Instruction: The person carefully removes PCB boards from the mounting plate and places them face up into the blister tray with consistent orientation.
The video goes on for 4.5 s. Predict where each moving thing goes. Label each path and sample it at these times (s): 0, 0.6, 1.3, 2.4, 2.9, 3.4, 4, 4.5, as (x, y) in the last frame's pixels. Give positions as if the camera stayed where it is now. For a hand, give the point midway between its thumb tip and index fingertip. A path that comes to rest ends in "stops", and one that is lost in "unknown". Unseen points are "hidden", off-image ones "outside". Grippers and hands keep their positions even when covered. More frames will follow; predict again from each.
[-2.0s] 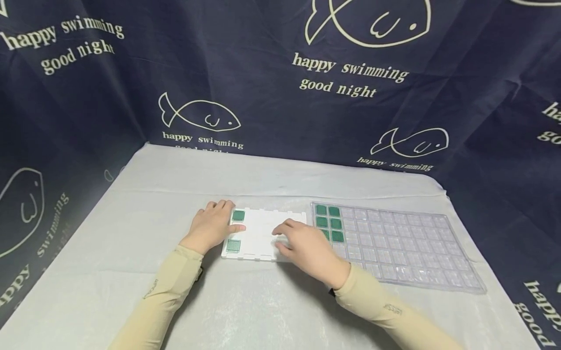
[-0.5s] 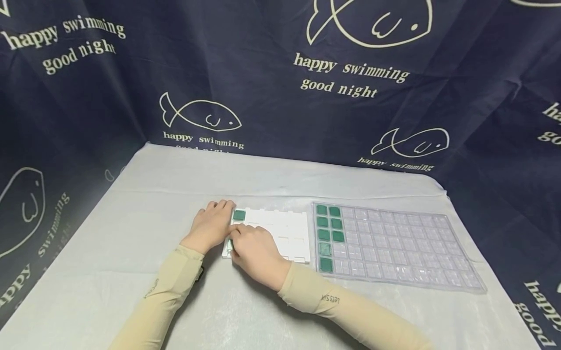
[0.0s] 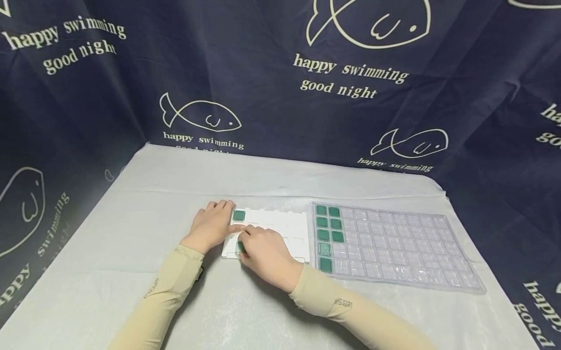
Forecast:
small green square PCB: (240, 247) (266, 247) (291, 243) (340, 249) (342, 249) (339, 250) (339, 250) hidden
right hand: (247, 250) (271, 249) (296, 244) (342, 251) (345, 250) (344, 252) (344, 252) (336, 242)

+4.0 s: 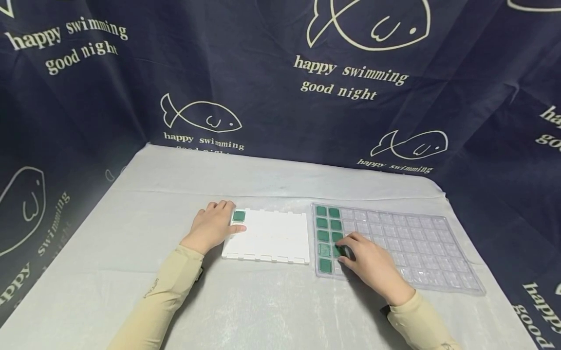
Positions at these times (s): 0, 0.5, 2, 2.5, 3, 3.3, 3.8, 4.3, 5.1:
small green square PCB: (239, 216) (239, 216) (239, 216) (238, 215) (238, 215) (238, 216) (246, 215) (256, 222) (279, 230)
right hand: (344, 253) (336, 243) (249, 210) (241, 217) (244, 218) (244, 218) (249, 218) (260, 224) (283, 233)

